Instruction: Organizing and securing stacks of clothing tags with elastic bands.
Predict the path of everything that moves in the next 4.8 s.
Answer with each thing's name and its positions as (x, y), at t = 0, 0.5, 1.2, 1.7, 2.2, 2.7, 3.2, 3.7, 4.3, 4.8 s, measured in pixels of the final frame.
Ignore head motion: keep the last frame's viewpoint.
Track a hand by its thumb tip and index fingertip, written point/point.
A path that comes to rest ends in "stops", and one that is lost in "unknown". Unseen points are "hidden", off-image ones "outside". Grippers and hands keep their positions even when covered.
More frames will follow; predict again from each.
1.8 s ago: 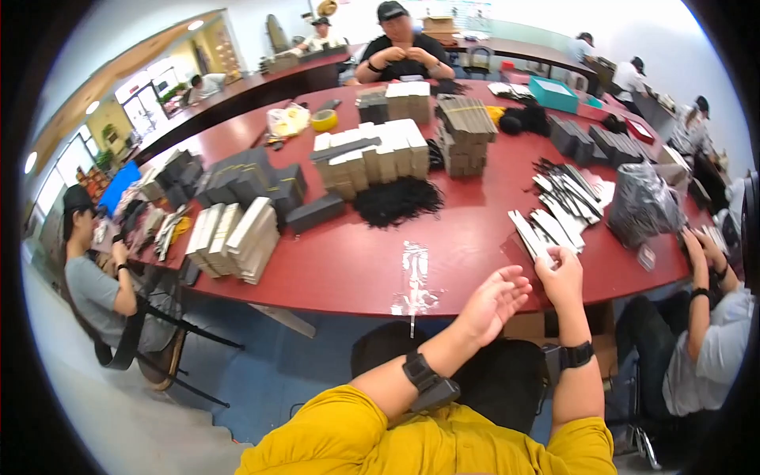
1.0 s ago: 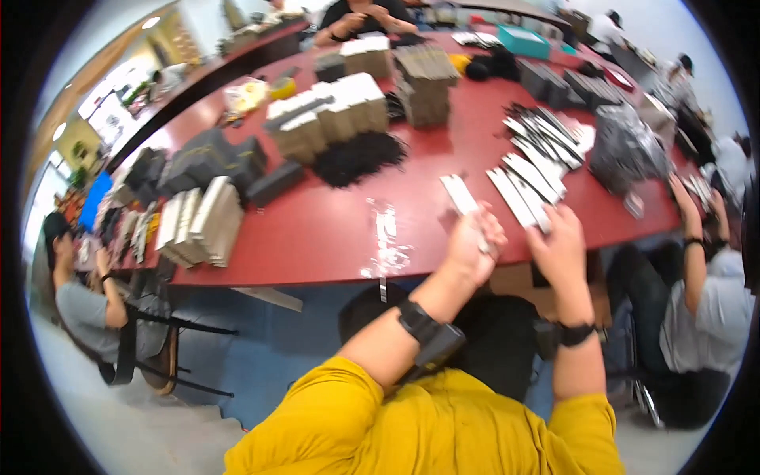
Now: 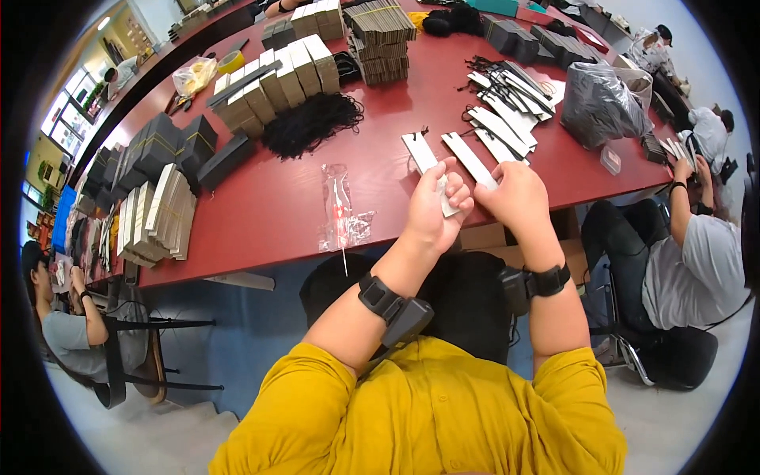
white tag with black cord: (499, 151) (498, 153) (460, 162) hidden hidden hidden hidden hidden hidden hidden
white tag with black cord: hidden hidden hidden hidden hidden hidden (500, 152) (506, 151) (455, 165) hidden
left hand: (436, 168)/(448, 163) (440, 164)/(457, 169) (446, 167)/(468, 159) (439, 167)/(461, 160) (438, 167)/(458, 161) (442, 171)/(462, 164) (434, 165)/(452, 158) (442, 166)/(458, 158) (451, 173)/(481, 166) (441, 165)/(458, 161)
right hand: (484, 185)/(498, 173) (503, 146)/(520, 131) (472, 187)/(485, 183) (461, 193)/(473, 190) (491, 175)/(480, 192) (496, 183)/(486, 195) (615, 194)/(610, 190) (513, 173)/(530, 173) (473, 191)/(479, 189) (684, 205)/(682, 203)

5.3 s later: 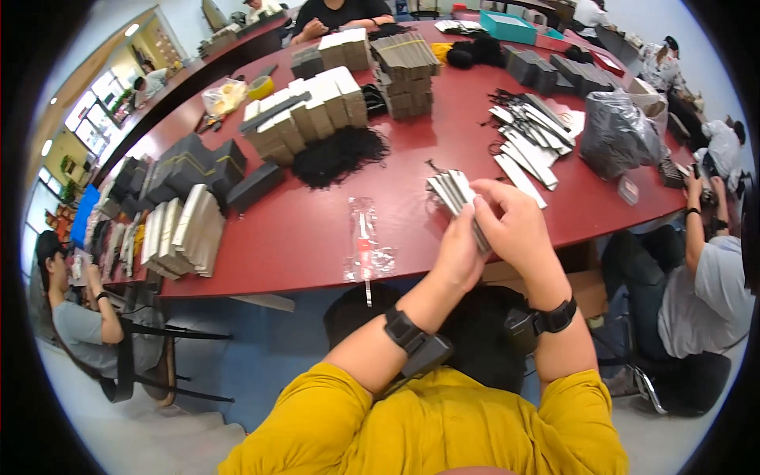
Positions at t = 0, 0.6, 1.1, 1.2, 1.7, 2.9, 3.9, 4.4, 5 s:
white tag with black cord: (520, 180) (520, 180) (520, 180) (520, 180) (520, 180) (515, 184) (498, 174) (499, 181) (494, 185)
right hand: (485, 198)/(484, 179) (482, 228)/(477, 224) (506, 234)/(502, 229) (509, 231)/(505, 228) (502, 231)/(506, 224) (530, 205)/(546, 204) (515, 201)/(518, 202) (518, 214)/(518, 214) (513, 222)/(513, 219)

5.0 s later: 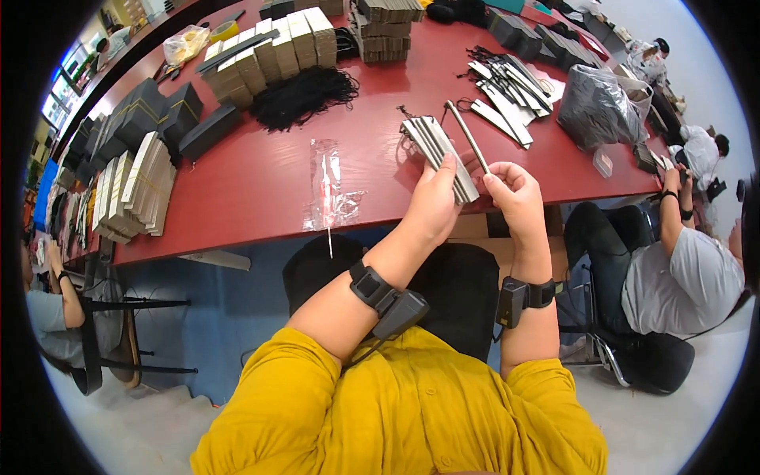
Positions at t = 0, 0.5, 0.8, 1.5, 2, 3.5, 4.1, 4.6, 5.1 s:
white tag with black cord: (495, 121) (495, 121) (495, 121) (495, 121) (495, 121) (485, 137) hidden hidden hidden
white tag with black cord: hidden hidden hidden hidden hidden hidden hidden (515, 100) (450, 128)
left hand: (448, 153)/(464, 143) (447, 152)/(465, 143) (450, 152)/(467, 144) (452, 150)/(454, 152) (448, 155)/(444, 148) (463, 150)/(460, 150) (466, 151)/(467, 147) (465, 156)/(456, 148) (453, 160)/(450, 152)
right hand: (487, 175)/(486, 172) (481, 176)/(482, 175) (480, 176)/(482, 174) (500, 150)/(510, 148) (493, 128)/(497, 133) (500, 164)/(515, 161) (474, 176)/(474, 173) (528, 122)/(535, 118) (478, 151)/(482, 135)

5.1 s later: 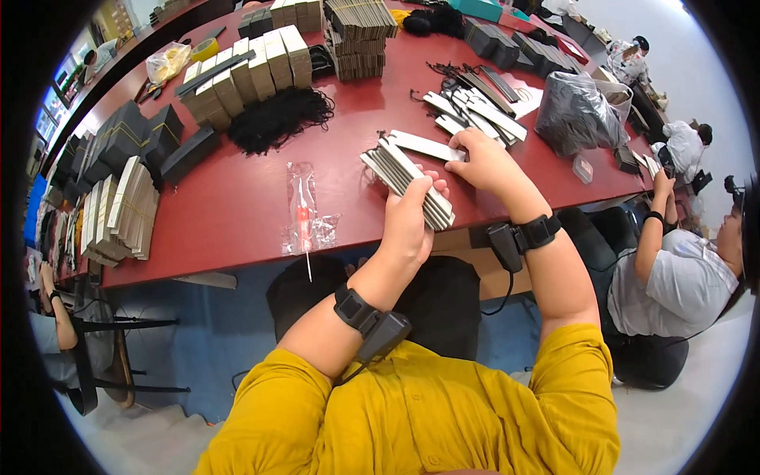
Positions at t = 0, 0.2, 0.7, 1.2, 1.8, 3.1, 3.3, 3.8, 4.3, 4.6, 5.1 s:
stack of white tags with black cords: (407, 183) (406, 183) (407, 183) (415, 181) (409, 176) (457, 209) (422, 178) (409, 172) (417, 161) (430, 174) (436, 166)
left hand: (426, 178)/(423, 170) (423, 180)/(423, 170) (424, 179)/(423, 170) (432, 172)/(435, 173) (432, 168)/(432, 165) (440, 227)/(446, 192) (401, 195)/(395, 164) (376, 147)/(378, 131) (384, 142)/(398, 121) (418, 158)/(414, 147) (410, 193)/(406, 155)
right hand: (452, 166)/(456, 150) (454, 164)/(457, 145) (446, 163)/(456, 158) (515, 135)/(523, 120) (455, 171)/(460, 164) (468, 213)/(460, 182) (434, 197)/(442, 169) (418, 195)/(420, 151) (423, 183)/(428, 146) (428, 193)/(432, 158) (463, 183)/(459, 151)

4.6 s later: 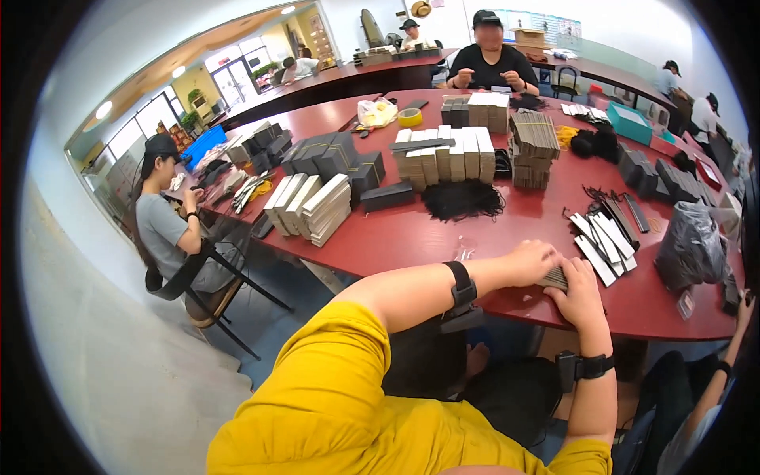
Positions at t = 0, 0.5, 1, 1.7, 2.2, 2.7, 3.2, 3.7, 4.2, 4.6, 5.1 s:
stack of white tags with black cords: (553, 277) (560, 268) (443, 235) (367, 204) (377, 233) (354, 230) (372, 223) (354, 226) stops
gray tag with black cord: (636, 214) (636, 214) (636, 214) (636, 214) (636, 214) (636, 214) (636, 214) (636, 214) (636, 214) (628, 203) (641, 197)
loose pile of corded tags: (603, 237) (603, 237) (603, 237) (603, 237) (603, 237) (603, 237) (603, 237) (603, 237) (595, 238) (584, 252) (584, 252)
left hand: (550, 263)/(550, 254) (533, 285)/(538, 255) (423, 254)/(425, 222) (365, 222)/(352, 200) (373, 247)/(363, 226) (353, 234)/(346, 215) (370, 239)/(358, 212) (350, 229)/(337, 209) (530, 393)/(555, 385) (574, 312)/(586, 306) (565, 313)/(577, 306)
right hand: (548, 292)/(559, 265) (575, 290)/(578, 263) (542, 285)/(543, 274) (544, 283)/(543, 283) (553, 282)/(552, 284) (653, 318)/(642, 303) (651, 327)/(639, 314) (594, 272)/(611, 249) (595, 251)/(612, 225) (615, 223)/(631, 210) (646, 217)/(649, 214)

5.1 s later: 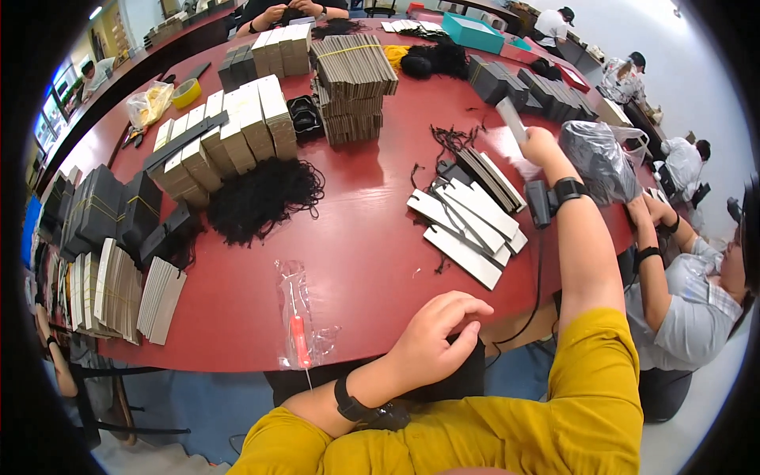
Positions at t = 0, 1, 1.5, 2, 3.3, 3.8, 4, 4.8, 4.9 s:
gray tag with black cord: (512, 120) (439, 416) (435, 426) (434, 424) hidden hidden hidden hidden hidden
small bunch of corded tags: hidden hidden hidden hidden (408, 312) (401, 303) (383, 298) stops
white tag with black cord: hidden hidden hidden hidden (453, 244) (405, 278) (386, 295) hidden hidden
white tag with black cord: hidden hidden hidden hidden hidden (434, 247) (434, 247) (440, 234) (400, 312)
left hand: (472, 325)/(485, 311) (453, 400)/(463, 400) (436, 412)/(449, 419) (431, 388)/(458, 409) (399, 292)/(416, 282) (394, 284)/(414, 270) (372, 283)/(401, 272) (390, 286)/(398, 274) (384, 284)/(400, 273)
right hand: (522, 142)/(525, 138) (488, 324)/(467, 343) (480, 318)/(467, 317) (502, 286)/(484, 297) (477, 269)/(476, 273) (441, 312)/(441, 303) (420, 332)/(421, 318) (441, 264)/(458, 261) (426, 306)/(452, 306)

